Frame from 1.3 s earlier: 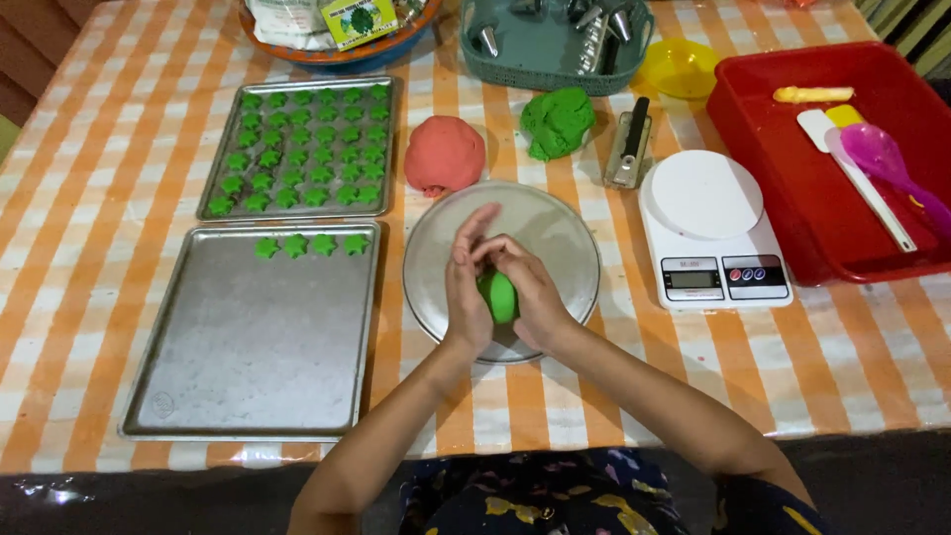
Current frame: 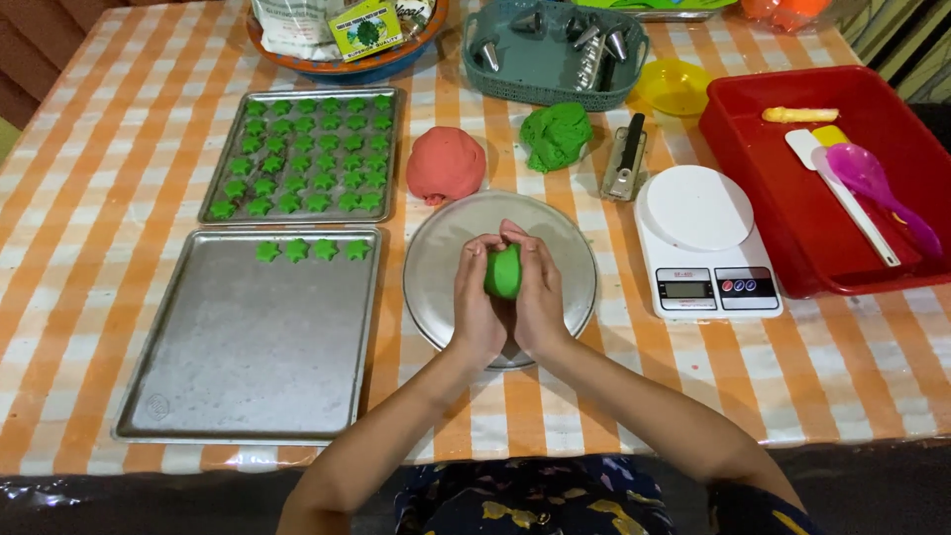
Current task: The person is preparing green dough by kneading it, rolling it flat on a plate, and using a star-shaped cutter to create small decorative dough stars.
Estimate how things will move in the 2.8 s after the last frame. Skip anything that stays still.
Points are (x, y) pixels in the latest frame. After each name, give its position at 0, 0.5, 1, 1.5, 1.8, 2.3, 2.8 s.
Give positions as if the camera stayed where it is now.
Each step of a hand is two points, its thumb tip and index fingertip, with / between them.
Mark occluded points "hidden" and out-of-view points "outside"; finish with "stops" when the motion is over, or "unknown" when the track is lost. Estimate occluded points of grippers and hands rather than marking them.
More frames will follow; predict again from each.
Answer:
metal rolling pin: hidden hidden hidden hidden hidden (858, 163) (530, 260)
left hand: (474, 240)/(478, 234) (489, 240)/(478, 219) (499, 233)/(511, 254) (509, 235)/(513, 253) (519, 255)/(523, 255) (529, 257)/(510, 206) (501, 268)/(477, 208)
right hand: (526, 241)/(497, 236) (507, 237)/(497, 257) (609, 175)/(603, 159) (792, 203)/(805, 190) (809, 220)/(787, 204) (844, 203)/(868, 190) (578, 278)/(595, 268)

